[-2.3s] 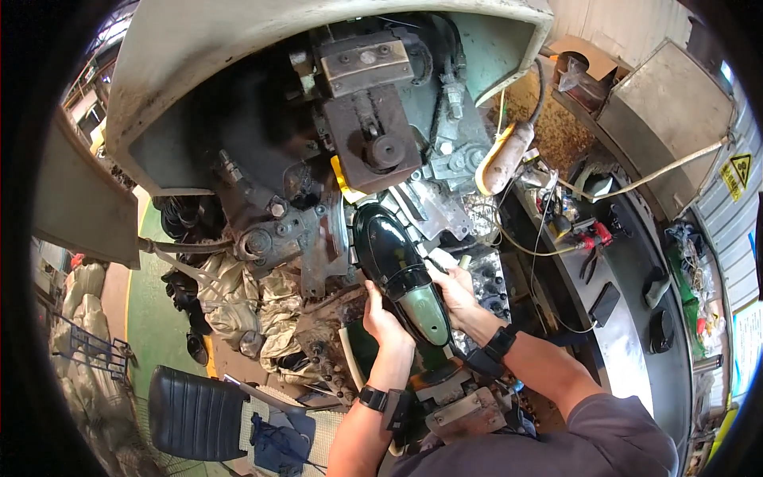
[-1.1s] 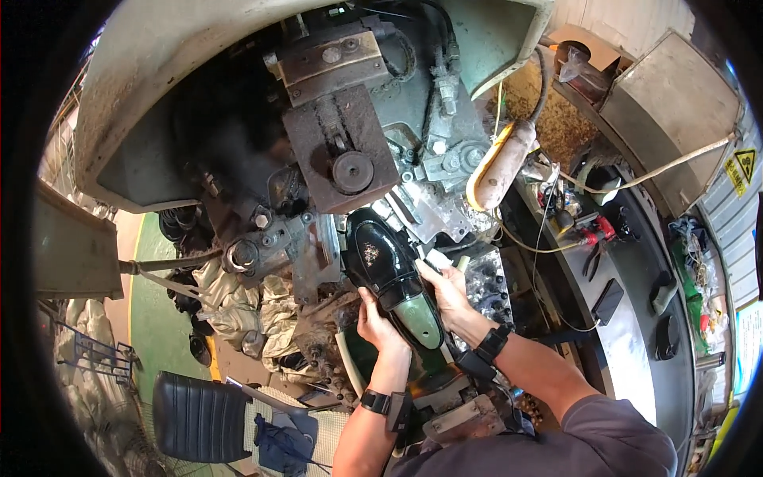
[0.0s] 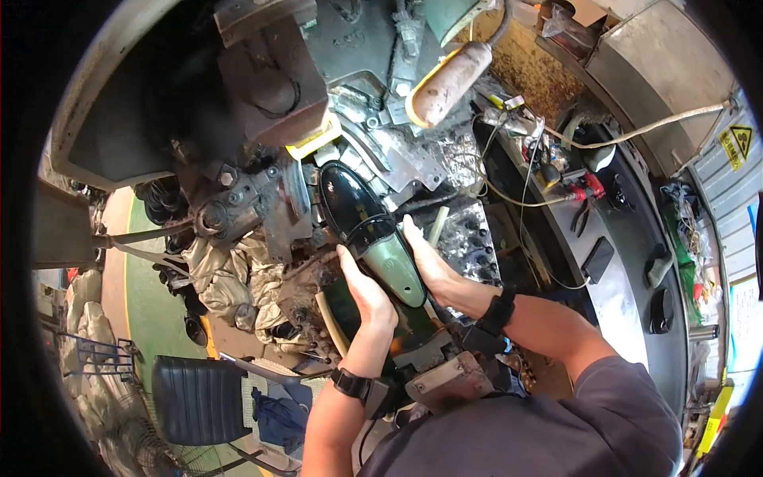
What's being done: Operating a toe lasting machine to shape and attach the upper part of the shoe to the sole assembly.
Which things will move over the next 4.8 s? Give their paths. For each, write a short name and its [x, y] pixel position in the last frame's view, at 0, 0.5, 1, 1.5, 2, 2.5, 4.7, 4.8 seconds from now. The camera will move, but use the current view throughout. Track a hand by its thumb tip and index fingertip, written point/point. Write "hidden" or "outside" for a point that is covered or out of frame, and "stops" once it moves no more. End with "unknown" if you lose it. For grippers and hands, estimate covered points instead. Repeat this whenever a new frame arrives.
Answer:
glossy black shoe on green last: [370, 233] [368, 234] [370, 229] [370, 229] [364, 219] [365, 244] [369, 252] [369, 252]
left hand: [340, 245]/[366, 225] [339, 252]/[350, 240] [307, 337]/[302, 331] [335, 297]/[317, 280] [418, 263]/[347, 233] [411, 266]/[347, 239] [543, 367]/[547, 329] [544, 369]/[547, 329]
right hand: [408, 220]/[384, 235] [406, 229]/[398, 242] [483, 238]/[490, 235] [477, 228]/[479, 220] [458, 248]/[465, 248] [449, 251]/[452, 246] stops

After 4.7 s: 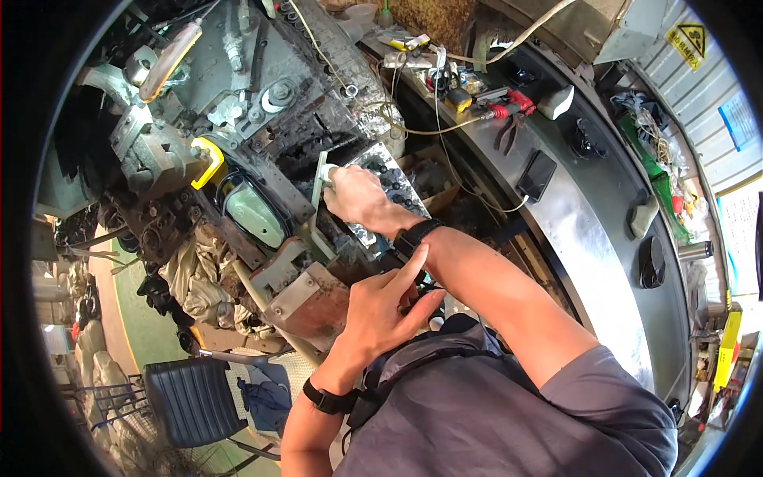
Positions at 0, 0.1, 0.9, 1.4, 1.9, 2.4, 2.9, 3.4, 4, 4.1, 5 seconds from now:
glossy black shoe on green last: [250, 209] [250, 209] [250, 208] [273, 282] [536, 298] [653, 336] [667, 350] stops
black leather shoe upper: [651, 262] [651, 262] [651, 262] [651, 262] [651, 262] [651, 262] [654, 270] [610, 329] [618, 328] [621, 324] [598, 282]
pale green shoe last: [644, 217] [644, 217] [644, 217] [644, 217] [644, 217] [644, 217] [644, 217] [647, 235] [629, 253] [619, 266] [581, 307]
left hand: [439, 297]/[426, 247] [440, 299]/[427, 248] [299, 301]/[300, 304] [244, 244]/[232, 220] [493, 221]/[502, 221] [514, 239]/[506, 249] [546, 216]/[536, 224] [645, 260]/[640, 235] [615, 253]/[631, 258] [597, 275]/[613, 284] [607, 249]/[601, 243]
right hand: [328, 191]/[334, 184] [328, 189]/[335, 183] [262, 241]/[258, 195] [374, 324]/[339, 271] [525, 343]/[553, 298] [655, 342]/[649, 337] [649, 291]/[646, 300] [606, 367]/[601, 360] [606, 369]/[608, 357] [611, 365]/[612, 353] [570, 312]/[597, 310]

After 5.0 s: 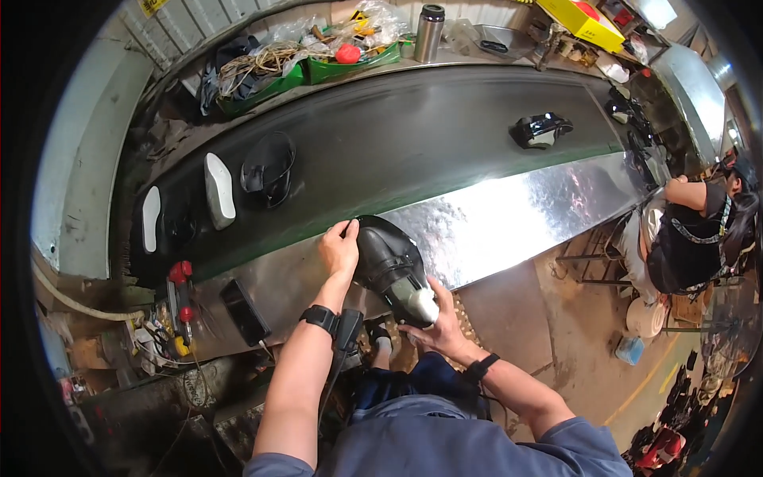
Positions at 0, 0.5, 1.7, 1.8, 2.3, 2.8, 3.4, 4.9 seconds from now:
black leather shoe upper: [389, 260] [403, 280] outside outside outside outside stops
pale green shoe last: [410, 298] [425, 312] outside outside outside outside outside outside
left hand: [355, 221]/[348, 220] [393, 246]/[364, 240] outside outside outside outside outside outside
right hand: [406, 328]/[418, 293] [429, 336]/[431, 295] outside outside outside outside stops

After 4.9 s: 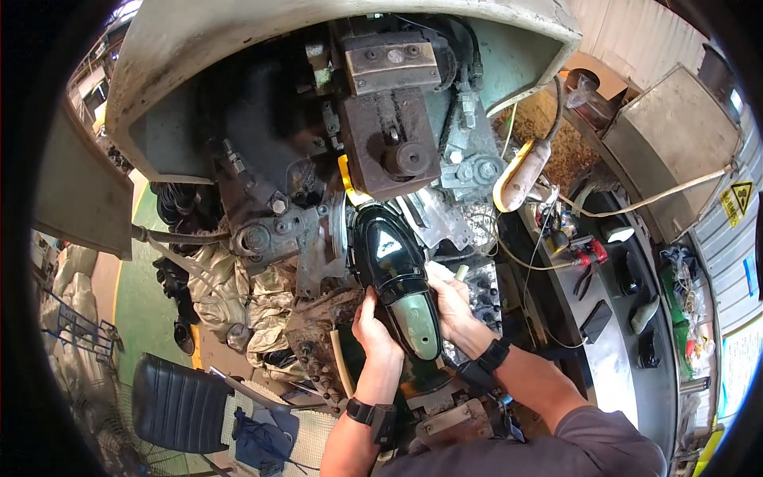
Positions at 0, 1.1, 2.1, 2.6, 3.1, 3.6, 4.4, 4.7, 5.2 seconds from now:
black leather shoe upper: [649, 349] [649, 349] [649, 349] [649, 349] [649, 349] [649, 349] [649, 349] [689, 379] [648, 423]
pale green shoe last: [644, 315] [644, 315] [644, 315] [644, 315] [644, 315] [644, 315] [644, 315] [644, 315] [657, 341]
left hand: [368, 289]/[378, 289] [362, 291]/[372, 295] [348, 313]/[352, 308] [316, 347]/[320, 347] [313, 369]/[318, 369] [316, 357]/[336, 372] [575, 362]/[576, 352] [606, 351]/[606, 344] [636, 359]/[638, 332]
right hand: [425, 268]/[421, 272] [421, 267]/[415, 264] [472, 292]/[469, 291] [505, 330]/[508, 328] [487, 338]/[491, 335] [525, 357]/[528, 348] [641, 389]/[636, 398] [654, 378]/[640, 392] [632, 450]/[626, 445]

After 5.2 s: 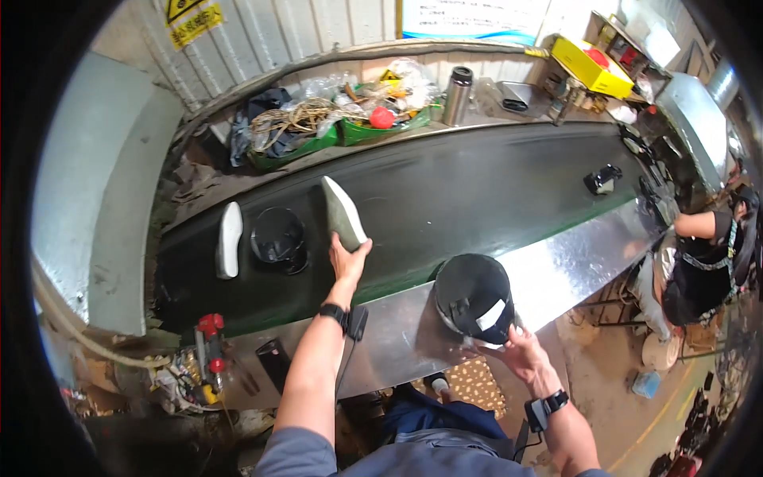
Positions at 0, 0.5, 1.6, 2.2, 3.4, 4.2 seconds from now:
black leather shoe upper: [475, 299] [485, 297] [421, 319] [426, 341] outside outside
pale green shoe last: [343, 216] [379, 280] [443, 354] [451, 369] outside outside
left hand: [368, 245]/[330, 232] [373, 324]/[382, 300] [390, 276]/[381, 280] [411, 311]/[388, 306] outside outside
right hand: [513, 326]/[502, 310] [531, 325]/[512, 321] [437, 377]/[459, 335] [453, 387]/[455, 349] outside outside

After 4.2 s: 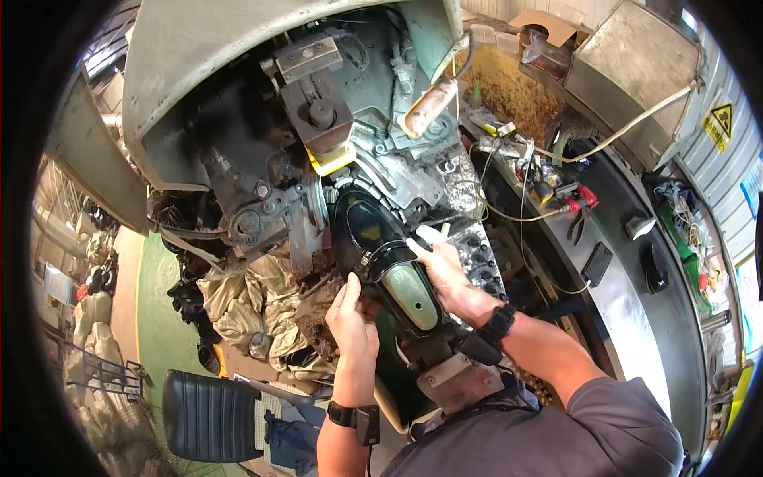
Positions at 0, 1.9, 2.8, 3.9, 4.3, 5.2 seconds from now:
pale green shoe last: [410, 295] [405, 284] [406, 284] [402, 288] [406, 287] [404, 280]
left hand: [351, 278]/[361, 275] [343, 265]/[354, 262] [354, 263]/[368, 251] [350, 262]/[359, 258] [347, 263]/[362, 252] [348, 256]/[374, 241]
right hand: [407, 242]/[410, 233] [400, 225]/[398, 228] [403, 233]/[402, 228] [400, 231]/[399, 225] [401, 228]/[396, 229] [410, 234]/[394, 241]

